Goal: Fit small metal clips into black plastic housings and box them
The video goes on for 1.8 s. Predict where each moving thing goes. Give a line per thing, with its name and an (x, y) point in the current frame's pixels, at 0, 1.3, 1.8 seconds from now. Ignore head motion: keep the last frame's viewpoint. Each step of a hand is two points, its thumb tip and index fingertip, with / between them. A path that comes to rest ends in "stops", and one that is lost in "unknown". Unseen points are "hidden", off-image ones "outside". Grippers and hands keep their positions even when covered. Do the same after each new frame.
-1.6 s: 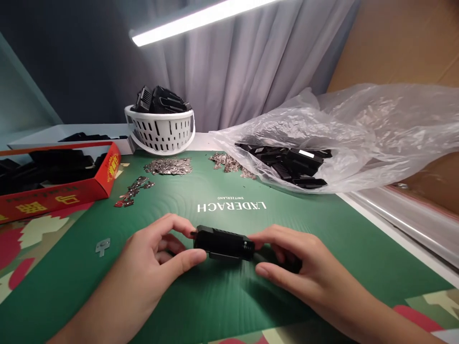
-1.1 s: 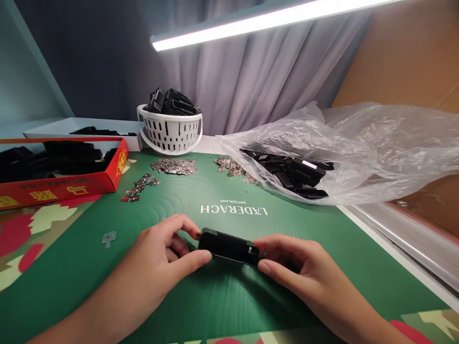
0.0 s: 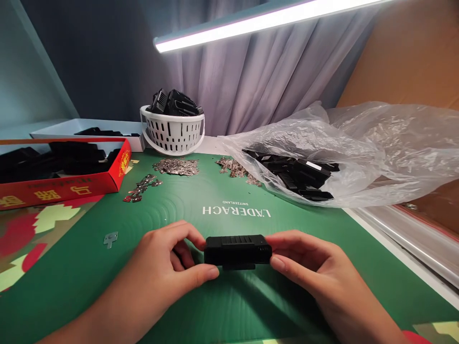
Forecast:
left hand: (216, 263)/(205, 255) (210, 265)/(194, 268) (218, 271)/(201, 263)
right hand: (267, 258)/(261, 247) (266, 260)/(261, 250) (269, 247)/(266, 241)

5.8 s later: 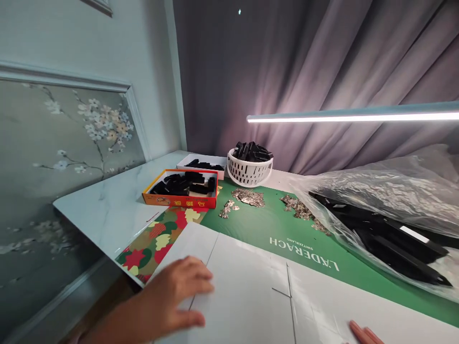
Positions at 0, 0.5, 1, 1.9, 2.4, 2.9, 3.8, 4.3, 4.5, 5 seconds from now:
small flat metal clip: hidden (213, 257) (217, 256) (206, 257) (206, 258) (206, 257) (201, 261) (200, 260) (202, 258) (212, 254)
large white sheet with drawn lines: (290, 306) (296, 293) (287, 273) (287, 291) (288, 294) (287, 298) stops
left hand: (206, 319)/(215, 292) (210, 254)/(214, 257) (210, 259)/(214, 258) (198, 258)/(208, 260) (195, 265)/(209, 258) (197, 257)/(205, 255) (200, 261)/(203, 262) (201, 254)/(196, 256) (202, 253)/(196, 255) (200, 264)/(214, 259)

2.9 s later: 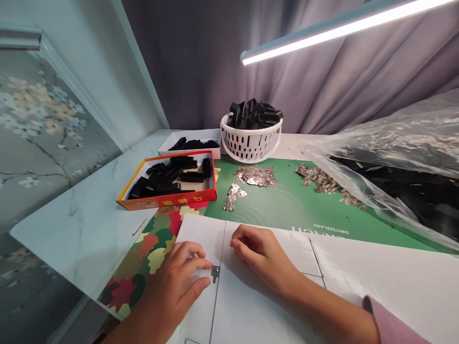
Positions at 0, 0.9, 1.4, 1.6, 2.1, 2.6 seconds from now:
small flat metal clip: (215, 273) (210, 282) (209, 272) (210, 268) (222, 272) (220, 272)
left hand: (204, 277)/(213, 270) (208, 284)/(213, 282) (208, 267)/(203, 267) (209, 264)/(203, 265) (209, 293)/(227, 277) (227, 304)/(222, 273)
right hand: (234, 242)/(239, 253) (243, 232)/(242, 240) (244, 234)/(243, 241) (246, 233)/(243, 240) (248, 231)/(247, 239) (249, 231)/(247, 240)

